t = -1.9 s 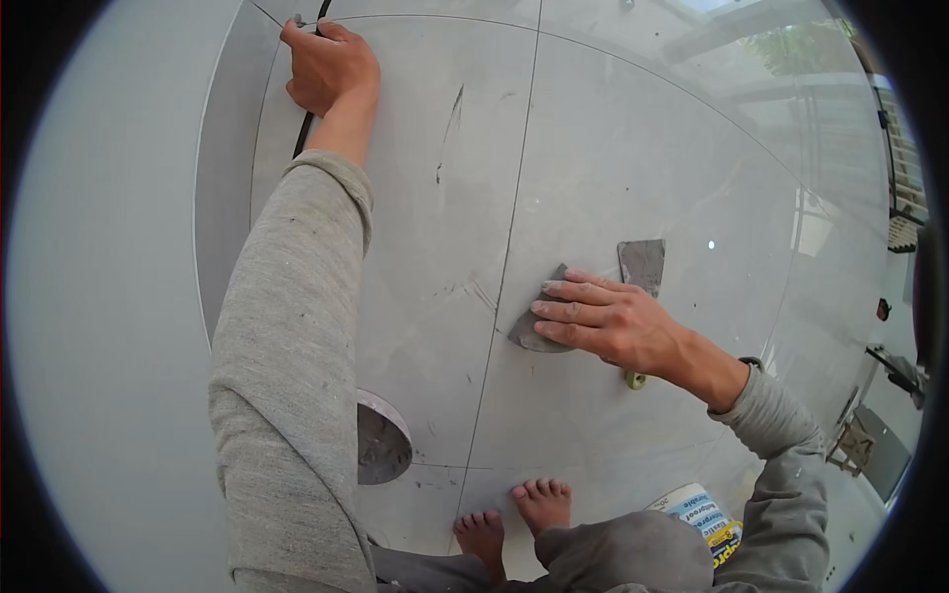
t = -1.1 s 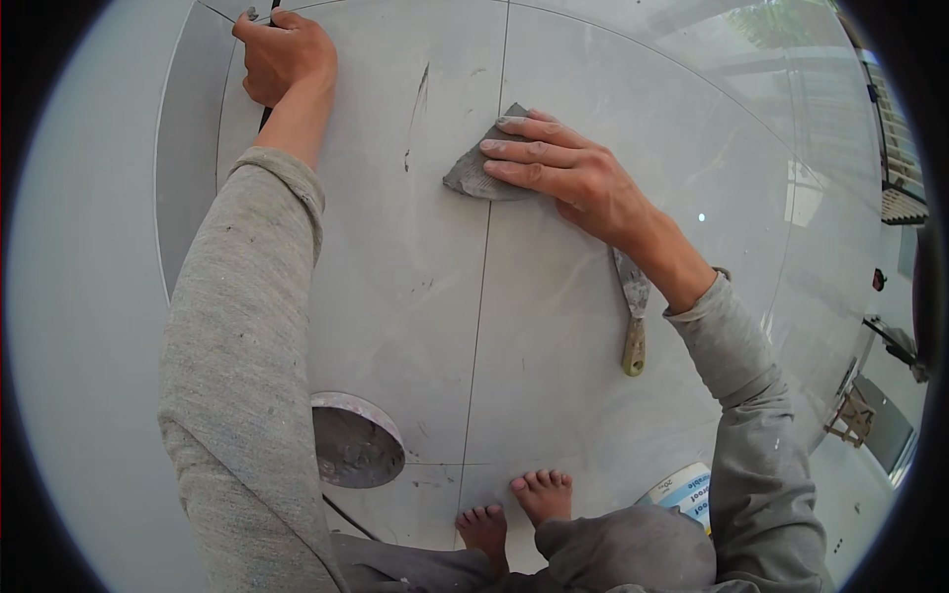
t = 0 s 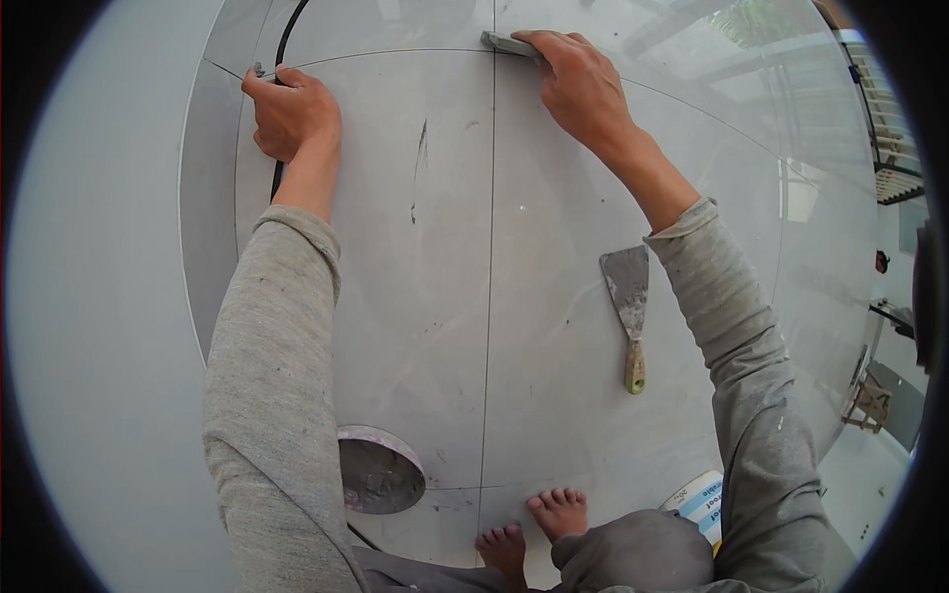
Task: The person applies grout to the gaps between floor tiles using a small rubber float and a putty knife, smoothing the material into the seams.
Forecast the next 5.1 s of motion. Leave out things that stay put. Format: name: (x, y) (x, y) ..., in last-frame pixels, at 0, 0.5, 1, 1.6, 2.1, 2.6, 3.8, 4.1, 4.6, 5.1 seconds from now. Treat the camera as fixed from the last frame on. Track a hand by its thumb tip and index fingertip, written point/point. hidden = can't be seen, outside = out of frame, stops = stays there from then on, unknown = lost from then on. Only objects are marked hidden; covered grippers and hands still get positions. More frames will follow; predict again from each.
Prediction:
small gray rubber grout float: (512, 44) (497, 166) (507, 55) (415, 220) (475, 318) hidden (477, 368) (503, 490) (508, 487) (466, 485)
round bowl of gray grout: (377, 468) (377, 468) (377, 468) (377, 468) (377, 468) (377, 468) (377, 468) (377, 468) (367, 449) (399, 379)
long black power cable: (282, 47) (282, 46) (279, 47) (321, 75) (271, 385) stops
left hand: (281, 68)/(258, 76) (281, 69)/(259, 76) (281, 69)/(257, 77) (302, 91)/(274, 67) (337, 146)/(302, 116) (351, 161)/(305, 133) (396, 523)/(373, 513) (383, 506)/(359, 494) (371, 484)/(339, 475) (388, 451)/(358, 416)
right hand: (554, 57)/(524, 30) (539, 161)/(514, 162) (536, 88)/(517, 64) (458, 225)/(434, 211) (522, 316)/(500, 322) (529, 307)/(493, 293) (522, 378)/(490, 364) (530, 482)/(502, 477) (539, 476)/(506, 485) (502, 483)/(471, 479)

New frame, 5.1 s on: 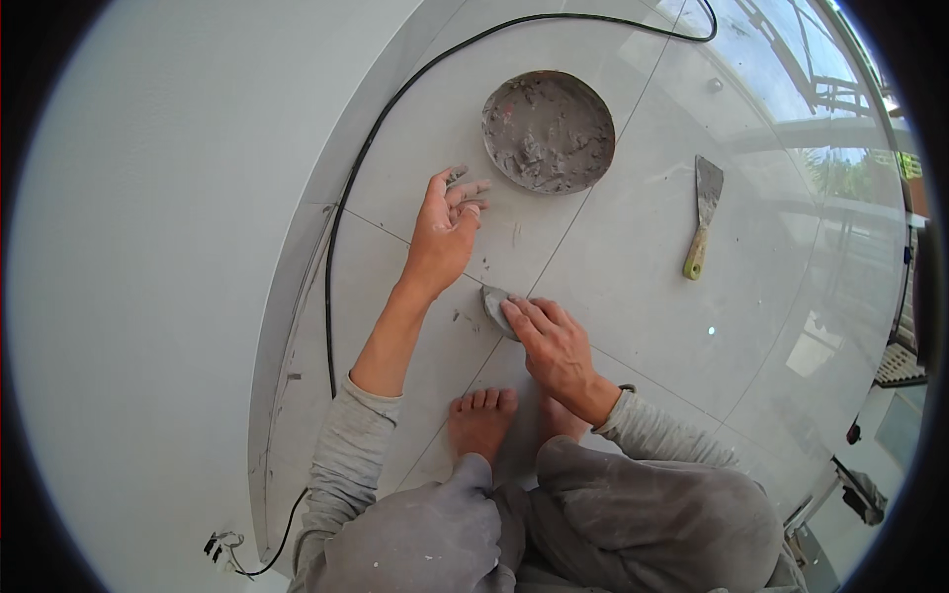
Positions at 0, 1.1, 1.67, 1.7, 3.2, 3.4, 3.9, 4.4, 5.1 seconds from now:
small gray rubber grout float: (501, 311) (387, 238) (384, 235) (383, 256) (450, 284) (378, 249) (373, 216) (343, 210) (432, 241)
long black power cable: (377, 126) (369, 158) (361, 168) (359, 169) (370, 182) (353, 193) (323, 207) stops
left hand: (477, 201)/(466, 163) (328, 290)/(300, 271) (319, 307)/(287, 296) (318, 307)/(286, 297) (322, 329)/(294, 311) (308, 334)/(275, 321) (298, 343)/(264, 335) (299, 348)/(266, 339) (306, 340)/(273, 331)
right hand: (535, 331)/(516, 299) (418, 263)/(394, 231) (405, 266)/(381, 230) (401, 277)/(377, 242) (474, 279)/(456, 260) (397, 240)/(390, 236) (395, 202)/(396, 202) (367, 203)/(354, 203) (448, 266)/(417, 248)

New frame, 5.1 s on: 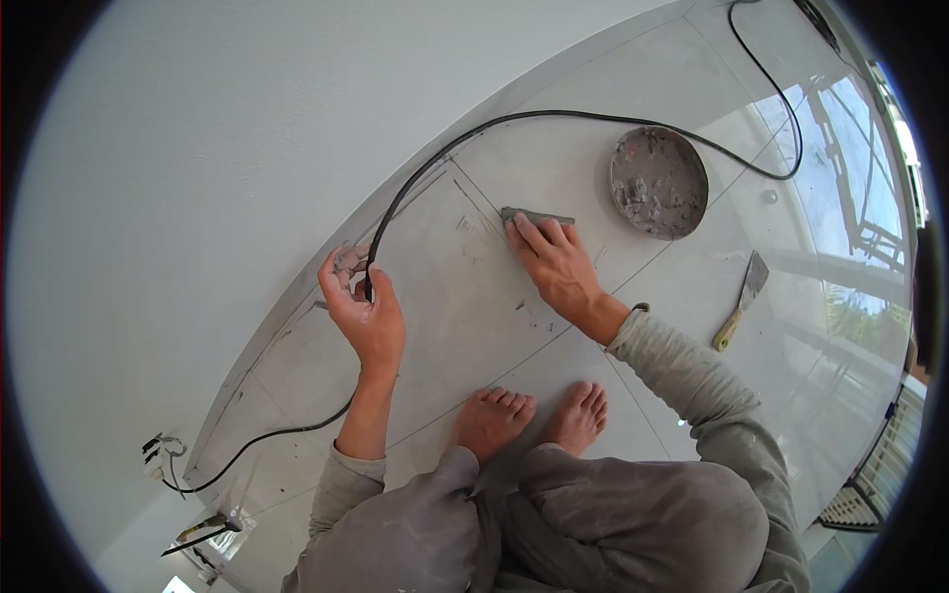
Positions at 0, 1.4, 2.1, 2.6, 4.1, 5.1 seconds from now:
small gray rubber grout float: (534, 224) (542, 290) (451, 242) (460, 235) (533, 259) (563, 266)
long black power cable: (451, 144) (447, 155) (530, 200) stops
left hand: (376, 264)/(344, 240) (381, 281)/(348, 258) (443, 350)/(430, 325) (431, 308)/(407, 269) (426, 191)/(445, 184) (424, 179)/(431, 162)
right hand: (537, 252)/(518, 224) (558, 306)/(538, 292) (455, 231)/(450, 220) (477, 223)/(462, 214) (553, 248)/(537, 234) (583, 260)/(569, 244)

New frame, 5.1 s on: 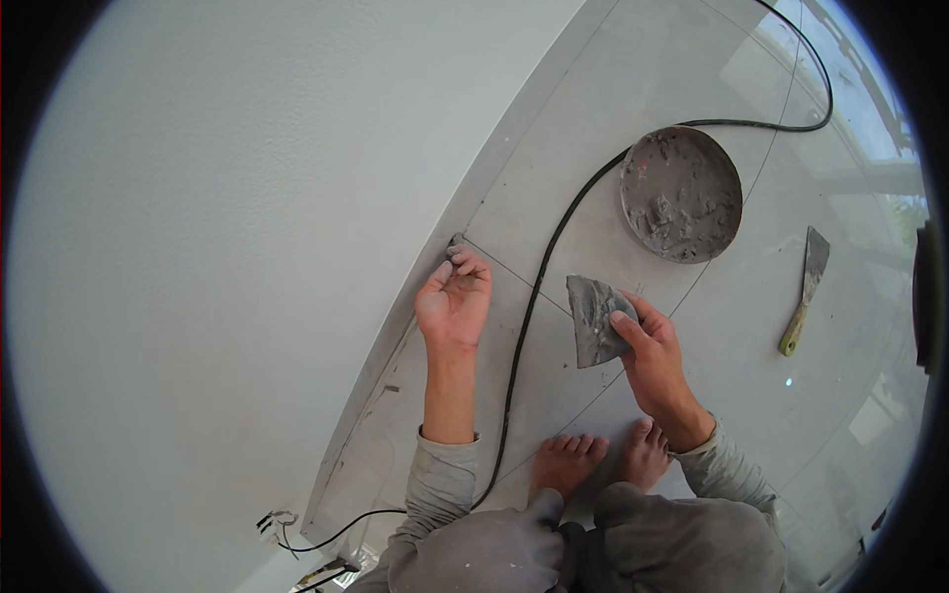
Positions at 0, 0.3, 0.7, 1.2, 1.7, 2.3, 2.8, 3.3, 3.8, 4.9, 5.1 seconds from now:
small gray rubber grout float: (598, 319) (599, 321) (601, 321) (604, 322) (611, 319) (612, 319) (615, 318) (616, 327) (622, 326) (529, 152) (495, 196)
left hand: (445, 259)/(447, 241) (438, 261)/(438, 242) (429, 266)/(425, 247) (436, 295)/(431, 280) (450, 257)/(453, 245) (432, 268)/(428, 253) (437, 292)/(435, 278) (515, 215)/(508, 168) (461, 257)/(471, 199) (458, 319)/(452, 284) (434, 354)/(425, 328)
right hand: (615, 310)/(601, 291) (617, 310)/(602, 292) (619, 311)/(605, 291) (625, 310)/(610, 291) (631, 309)/(617, 291) (632, 307)/(618, 287) (636, 308)/(622, 288) (635, 318)/(624, 299) (641, 316)/(629, 296) (531, 168)/(537, 136) (503, 214)/(505, 177)

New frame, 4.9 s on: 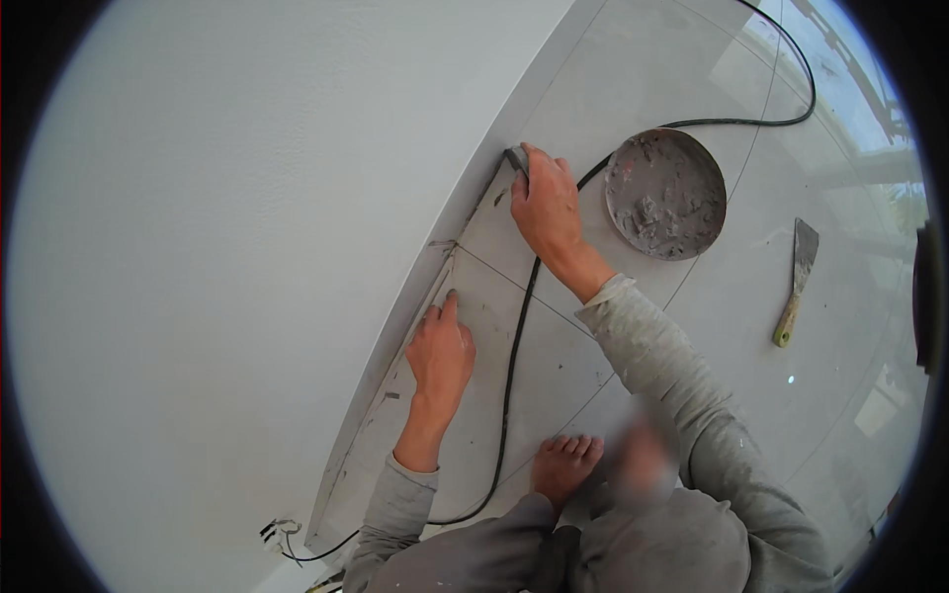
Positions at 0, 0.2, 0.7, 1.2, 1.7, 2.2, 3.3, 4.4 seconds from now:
small gray rubber grout float: (517, 160) (487, 204) (518, 161) (442, 288) (559, 330) (610, 332) (675, 240) (546, 139)
left hand: (455, 324)/(448, 291) (432, 360)/(423, 334) (414, 378)/(406, 355) (405, 361)/(394, 336) (522, 391)/(517, 320) (586, 381)/(582, 322) (602, 218)/(604, 217) (471, 357)/(454, 335)
right hand: (520, 175)/(525, 145) (495, 221)/(496, 186) (513, 163)/(530, 133) (451, 288)/(454, 257) (578, 302)/(559, 298) (631, 312)/(609, 302) (669, 228)/(664, 218) (546, 151)/(555, 123)

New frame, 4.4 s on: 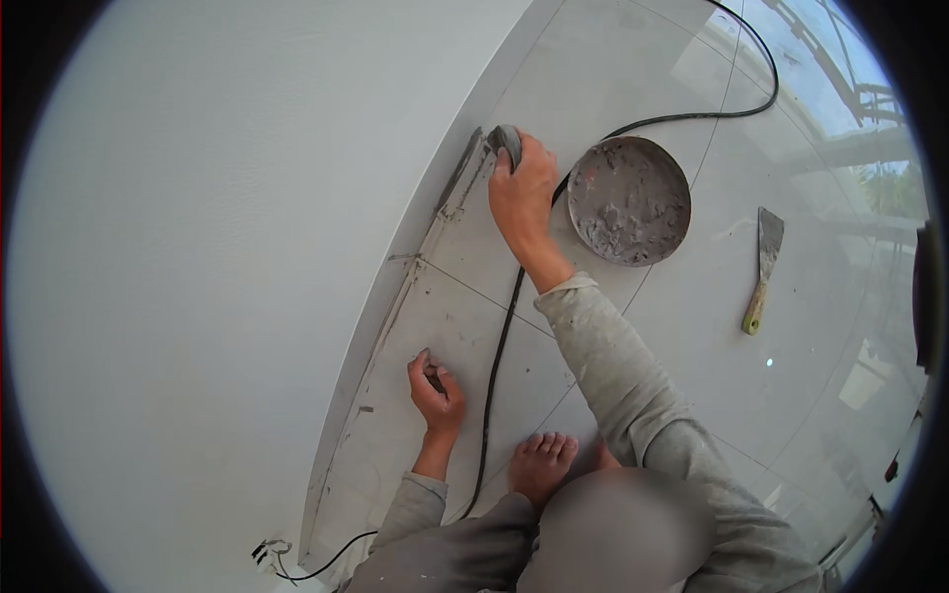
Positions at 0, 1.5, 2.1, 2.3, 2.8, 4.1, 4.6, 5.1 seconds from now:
small gray rubber grout float: (504, 145) (438, 212) (420, 243) (491, 157) (421, 250) (436, 238) (464, 218) (397, 302)
left hand: (442, 366)/(424, 345) (437, 369)/(420, 349) (439, 368)/(422, 349) (439, 370)/(421, 350) (437, 367)/(420, 345) (435, 364)/(414, 350) (421, 370)/(402, 352) (413, 382)/(394, 367)
right hand: (505, 157)/(513, 129) (443, 237)/(449, 193) (417, 273)/(434, 229) (490, 184)/(501, 139) (442, 274)/(438, 229) (419, 273)/(438, 219) (462, 249)/(474, 200) (391, 322)/(411, 284)

